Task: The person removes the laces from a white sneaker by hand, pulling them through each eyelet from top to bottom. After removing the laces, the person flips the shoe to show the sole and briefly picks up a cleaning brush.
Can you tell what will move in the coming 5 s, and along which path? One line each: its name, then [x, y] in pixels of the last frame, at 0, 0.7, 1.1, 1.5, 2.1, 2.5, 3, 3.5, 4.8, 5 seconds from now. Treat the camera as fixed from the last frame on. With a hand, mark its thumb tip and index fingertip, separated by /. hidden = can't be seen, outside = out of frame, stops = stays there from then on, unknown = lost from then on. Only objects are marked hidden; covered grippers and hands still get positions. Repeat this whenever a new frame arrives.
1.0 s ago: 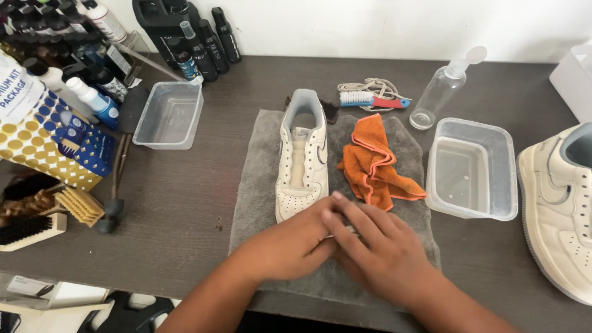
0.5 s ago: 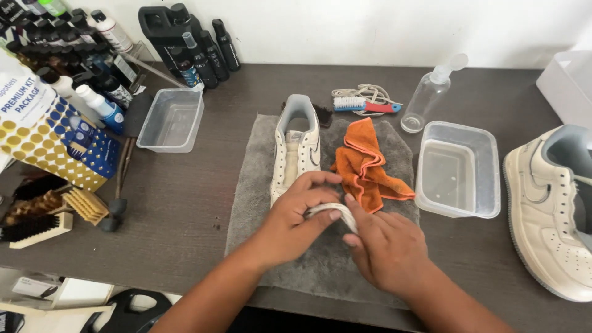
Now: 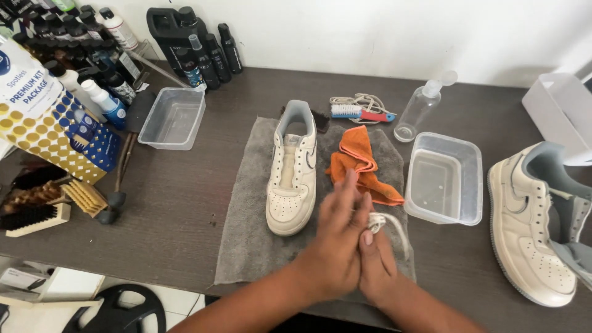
white sneaker: [291, 169] [291, 169] [291, 169] [291, 169] [291, 169] [291, 169] [292, 166] [268, 160] [274, 164] [275, 166]
white shoelace: [384, 227] [340, 247] [336, 235] [334, 237] [224, 173] [210, 173] stops
red and blue scrub brush: [361, 113] [361, 113] [361, 113] [361, 113] [361, 113] [361, 113] [361, 113] [361, 113] [342, 109] [342, 110]
orange cloth: [361, 166] [361, 166] [361, 166] [361, 166] [361, 166] [361, 166] [361, 166] [347, 164] [320, 110] [320, 110]
left hand: [363, 238]/[368, 195] [339, 254]/[358, 246] [318, 236]/[328, 224] [308, 224]/[309, 223] [221, 182]/[217, 172] [278, 176]/[259, 148] [294, 154]/[263, 122] [231, 136]/[273, 122] [249, 137]/[282, 139] [245, 140]/[284, 145]
right hand: [368, 231]/[348, 192] [333, 255]/[328, 262] [329, 246]/[318, 233] [333, 253]/[322, 230] [330, 247]/[322, 220] [330, 233]/[329, 205] [333, 226]/[336, 199] [341, 200]/[352, 169] [347, 114]/[351, 106] [347, 115]/[350, 108]

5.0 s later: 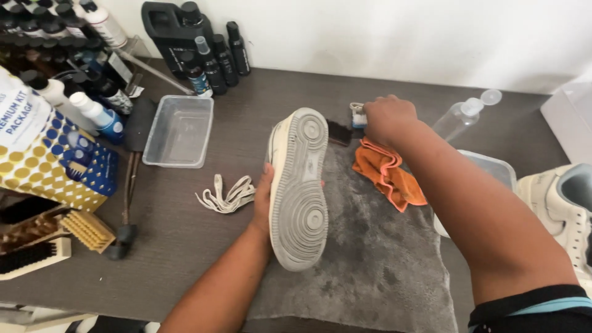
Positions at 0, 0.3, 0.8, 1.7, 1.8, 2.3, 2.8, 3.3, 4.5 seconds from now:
white sneaker: [299, 187] [299, 186] [293, 185] [286, 203] [300, 244] [317, 255] [304, 199] [311, 206] [302, 195]
red and blue scrub brush: [362, 119] [361, 111] [367, 176] [369, 233] stops
clear flip-cap bottle: [457, 118] [457, 118] [457, 118] [457, 118] [457, 118] [457, 118] [457, 118] [458, 117] [401, 191]
left hand: [271, 166]/[311, 166] [275, 164]/[311, 162] [264, 163]/[308, 163] [223, 204]/[284, 175] [216, 190]/[296, 193] [319, 239]/[332, 213] [289, 187]/[324, 178] [302, 188]/[318, 184] [289, 165]/[308, 161]
right hand: [369, 126]/[370, 116] [369, 120]/[374, 112] [363, 191]/[373, 175] [352, 257]/[349, 180] [385, 227]/[355, 184] [356, 212]/[318, 214] [465, 123]/[502, 108] [451, 111]/[481, 102] [382, 209]/[368, 204]

